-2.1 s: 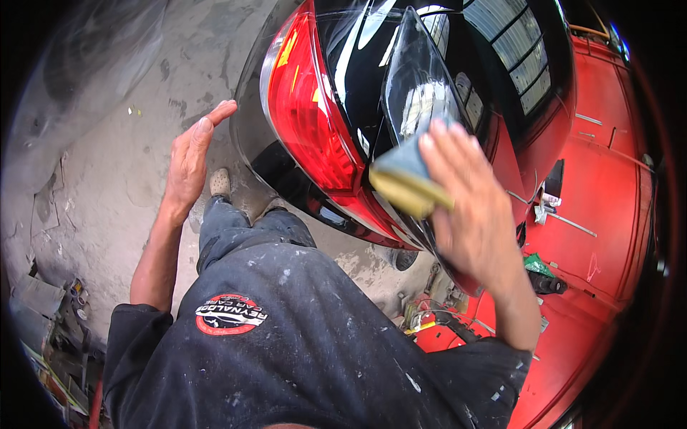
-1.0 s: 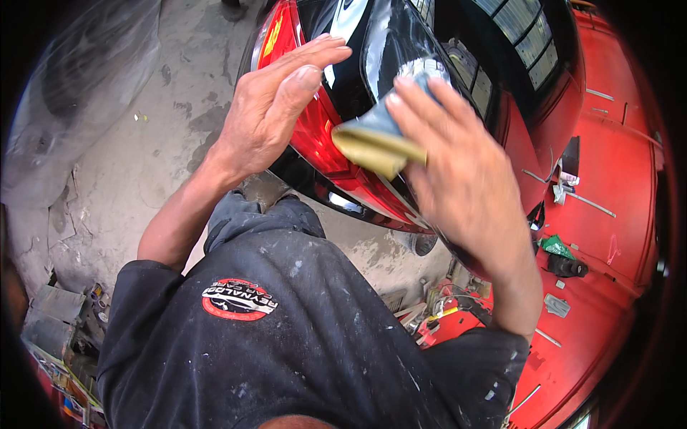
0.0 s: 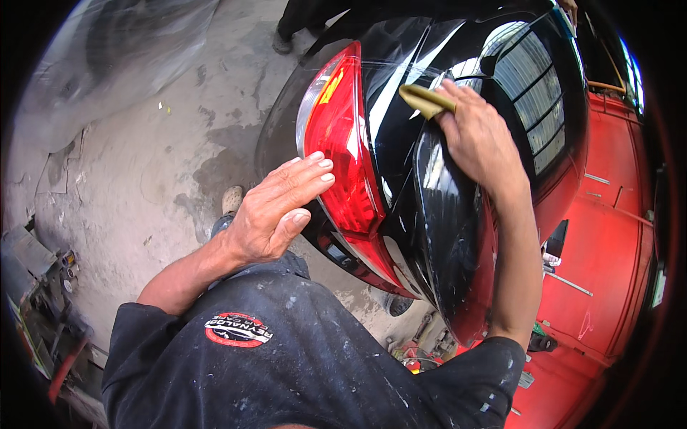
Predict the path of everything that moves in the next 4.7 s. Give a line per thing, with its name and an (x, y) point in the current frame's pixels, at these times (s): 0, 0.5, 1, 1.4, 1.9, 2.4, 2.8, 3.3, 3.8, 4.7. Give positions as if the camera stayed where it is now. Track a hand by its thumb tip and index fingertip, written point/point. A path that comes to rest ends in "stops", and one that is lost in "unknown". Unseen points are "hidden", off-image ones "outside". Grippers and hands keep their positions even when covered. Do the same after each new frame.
folded gray and yellow sandpaper: (428, 99) (427, 90) (419, 276) (471, 299) (467, 301) (478, 316) (466, 330) (450, 325) (468, 331) (476, 331)
left hand: (308, 212)/(328, 178) (319, 210)/(338, 176) (355, 209)/(384, 182) (429, 209)/(438, 176) (435, 215)/(442, 180) (462, 313)/(476, 264) (451, 331)/(477, 287) (421, 341)/(434, 295) (410, 340)/(432, 290) (445, 337)/(470, 324)
right hand: (445, 113)/(444, 92) (445, 102)/(451, 85) (420, 300)/(441, 254) (463, 313)/(479, 290) (464, 315)/(478, 294) (474, 324)/(479, 308) (463, 340)/(475, 319) (451, 334)/(467, 314) (465, 337)/(474, 323) (474, 338)/(480, 329)

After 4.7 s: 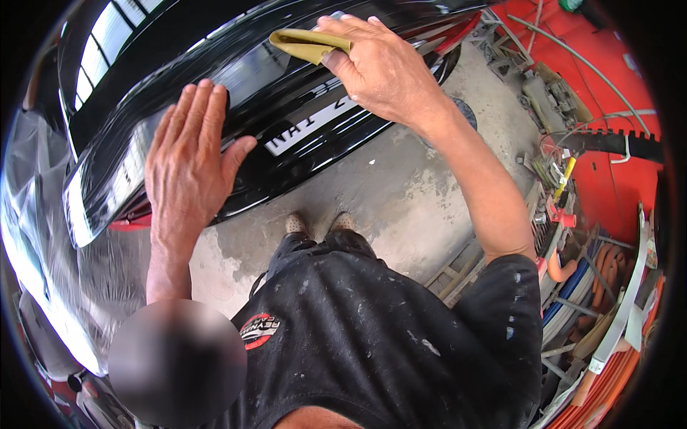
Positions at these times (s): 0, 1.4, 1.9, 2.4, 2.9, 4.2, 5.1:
folded gray and yellow sandpaper: (311, 43) (462, 0) (421, 5) outside outside outside outside
left hand: (249, 138)/(215, 89) (307, 130)/(272, 81) (305, 129)/(268, 82) (311, 139)/(277, 81) (310, 136)/(279, 80) (323, 121)/(262, 59) (337, 18)/(266, 10)
right hand: (327, 48)/(335, 27) (461, 13)/(467, 5) (428, 13)/(431, 4) outside outside outside (505, 1)/outside

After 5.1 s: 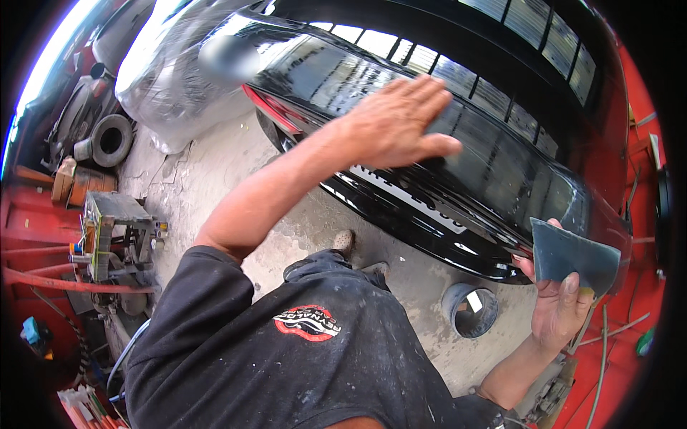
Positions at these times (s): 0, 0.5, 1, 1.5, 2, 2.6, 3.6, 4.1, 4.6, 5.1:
folded gray and yellow sandpaper: (574, 257) (551, 227) (522, 223) (369, 155) (307, 113) (287, 112) (230, 73) (363, 115) (423, 198) (421, 193)
left hand: (457, 146)/(441, 90) (303, 76)/(294, 42) (453, 246)/(466, 187) (327, 196)/(335, 170) (326, 191)/(332, 166) (311, 185)/(319, 163) (255, 135)/(262, 124) (254, 77)/(249, 51) (365, 179)/(368, 135) (401, 197)/(406, 153)
right hand: (575, 278)/(574, 232) (546, 241)/(549, 200) (529, 233)/(523, 191) (392, 174)/(380, 128) (329, 127)/(316, 91) (305, 116)/(286, 83) (241, 72)/(242, 60) (361, 135)/(345, 95) (426, 215)/(403, 176) (424, 214)/(402, 189)

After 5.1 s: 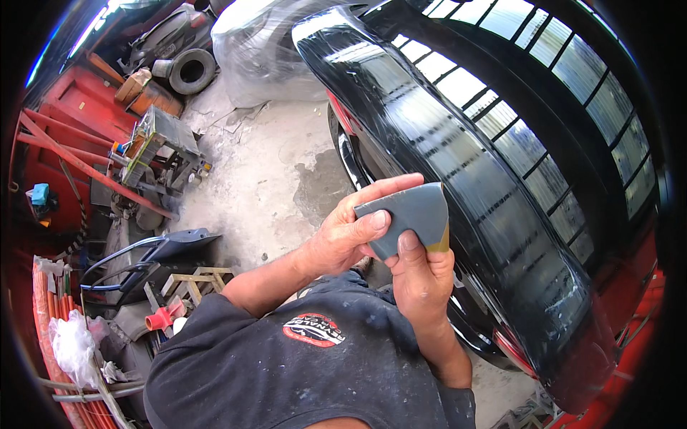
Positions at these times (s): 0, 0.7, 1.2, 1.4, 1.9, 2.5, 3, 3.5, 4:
folded gray and yellow sandpaper: (410, 219) (419, 112) (399, 91) (391, 84) (339, 28) (342, 21) (361, 33) hidden hidden
left hand: (383, 210)/(417, 181) (385, 105)/(425, 95) (389, 109)/(431, 98) (382, 117)/(413, 101) (328, 38)/(349, 31) (329, 27)/(348, 22) (339, 37)/(361, 33) (345, 29)/(372, 27) (335, 21)/(357, 21)
right hand: (405, 238)/(397, 209) (389, 267)/(389, 225) (373, 274)/(373, 241) (368, 267)/(366, 234) (357, 267)/(355, 234) (347, 219)/(347, 187) (303, 145)/(307, 123) (293, 143)/(298, 122) (299, 148)/(302, 126)

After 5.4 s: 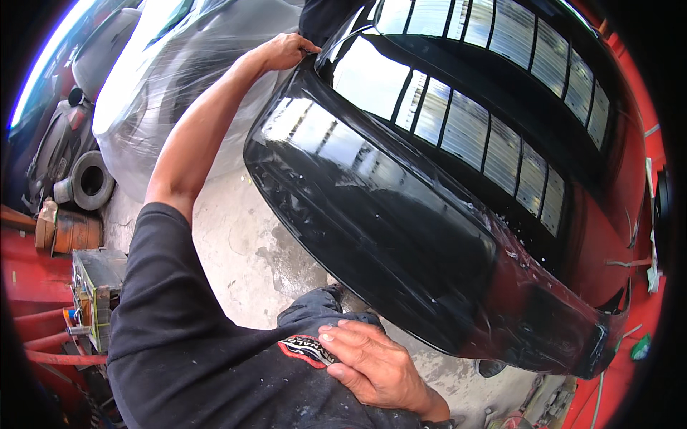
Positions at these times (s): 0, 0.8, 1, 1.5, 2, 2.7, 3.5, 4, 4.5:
folded gray and yellow sandpaper: hidden hidden hidden hidden (311, 99) (444, 180) (541, 271) (571, 299) (591, 314)
left hand: (298, 53)/(320, 49) (294, 72)/(315, 63) (300, 55)/(316, 47) (275, 92)/(294, 74) (285, 122)/(312, 96) (438, 200)/(487, 195) (528, 259)/(537, 266) (564, 289)/(572, 293) (589, 305)/(592, 310)
right hand: (326, 370)/(323, 341) (325, 360)/(319, 331) (322, 361)/(316, 330) (331, 375)/(320, 344) (355, 391)/(347, 366) (362, 402)/(358, 375) (373, 408)/(375, 379) (404, 412)/(411, 388) (440, 422)/(453, 399)

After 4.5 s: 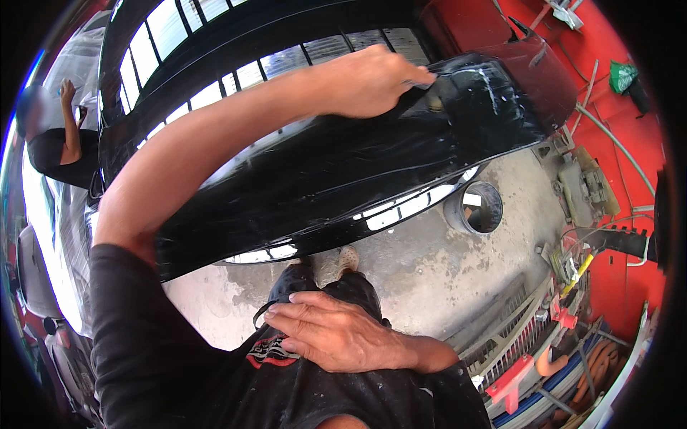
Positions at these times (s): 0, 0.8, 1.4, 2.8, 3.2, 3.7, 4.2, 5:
folded gray and yellow sandpaper: (425, 83) (451, 72) (484, 53) (526, 35) (520, 40) (522, 36) (515, 29) (542, 55)
left hand: (399, 80)/(425, 78) (440, 73)/(462, 64) (471, 55)/(484, 52) (525, 36)/(529, 36) (516, 41)/(521, 41) (516, 37)/(522, 38) (512, 29)/(514, 29) (532, 58)/(544, 58)
right hand: (286, 347)/(272, 317) (315, 324)/(309, 288) (455, 313)/(452, 278) (538, 225)/(532, 197) (567, 211)/(562, 186) (570, 204)/(563, 182) (568, 199)/(561, 178) (571, 194)/(566, 173)

